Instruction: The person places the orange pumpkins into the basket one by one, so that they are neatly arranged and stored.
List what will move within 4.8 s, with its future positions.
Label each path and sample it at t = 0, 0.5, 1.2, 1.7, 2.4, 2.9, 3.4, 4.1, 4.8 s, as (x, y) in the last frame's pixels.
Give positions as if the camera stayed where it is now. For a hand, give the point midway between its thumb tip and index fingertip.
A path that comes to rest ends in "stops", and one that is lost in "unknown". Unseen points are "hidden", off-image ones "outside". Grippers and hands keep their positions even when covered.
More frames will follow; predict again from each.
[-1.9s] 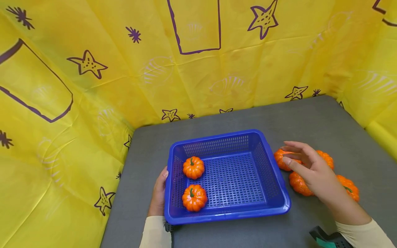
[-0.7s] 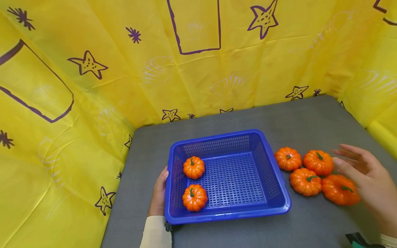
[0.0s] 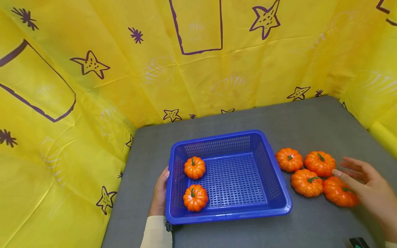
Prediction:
small orange pumpkin: (341, 192) (341, 191) (339, 191) (346, 186) (324, 167) (288, 160) (257, 158) (235, 153) (222, 149)
right hand: (339, 168) (333, 176) (338, 181) (349, 175) (324, 157) (285, 152) (252, 151) (227, 147) (214, 143)

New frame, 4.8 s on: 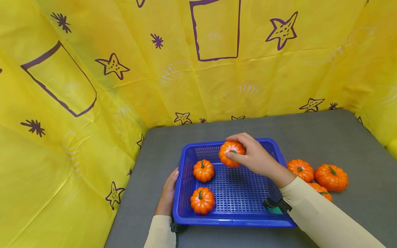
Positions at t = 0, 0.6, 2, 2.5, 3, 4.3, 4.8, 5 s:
small orange pumpkin: (232, 154) (226, 155) (224, 170) stops
right hand: (224, 148) (219, 149) (218, 167) (218, 166) (218, 158) (235, 135) (246, 138) (249, 139)

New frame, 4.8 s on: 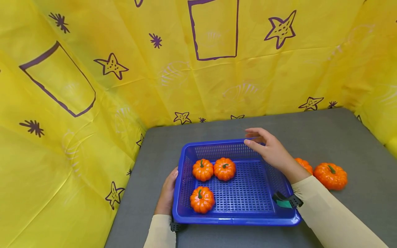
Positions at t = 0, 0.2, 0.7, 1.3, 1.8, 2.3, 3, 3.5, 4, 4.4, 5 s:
right hand: (245, 137) (248, 138) (256, 136) (269, 136) (284, 139) (305, 141) (330, 146) (331, 156) (329, 163) (330, 164) (331, 162)

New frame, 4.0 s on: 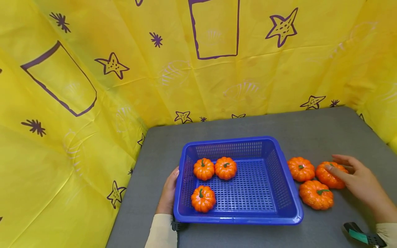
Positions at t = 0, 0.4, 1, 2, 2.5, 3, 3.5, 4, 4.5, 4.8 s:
small orange pumpkin: (332, 175) (332, 174) (333, 170) (328, 163) (315, 162) (295, 165) (278, 171) (265, 177) (252, 181) (245, 184)
right hand: (331, 162) (332, 163) (333, 161) (326, 154) (313, 152) (293, 156) (273, 163) (257, 169) (243, 174) (235, 178)

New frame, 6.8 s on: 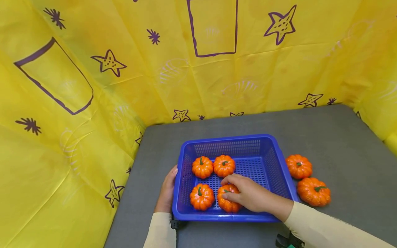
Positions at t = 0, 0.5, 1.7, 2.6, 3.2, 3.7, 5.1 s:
right hand: (219, 193) (218, 195) (219, 188) (226, 178) (237, 172) (257, 157) (285, 149)

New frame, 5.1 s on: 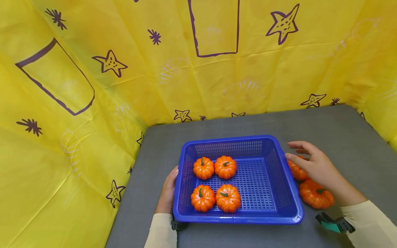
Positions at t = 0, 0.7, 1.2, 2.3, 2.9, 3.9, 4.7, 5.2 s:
small orange pumpkin: (298, 169) (298, 169) (300, 167) (300, 164) (300, 159) (297, 151) (276, 157) (265, 159)
right hand: (287, 150) (292, 155) (292, 161) (294, 157) (293, 151) (294, 143) (273, 151) (260, 155)

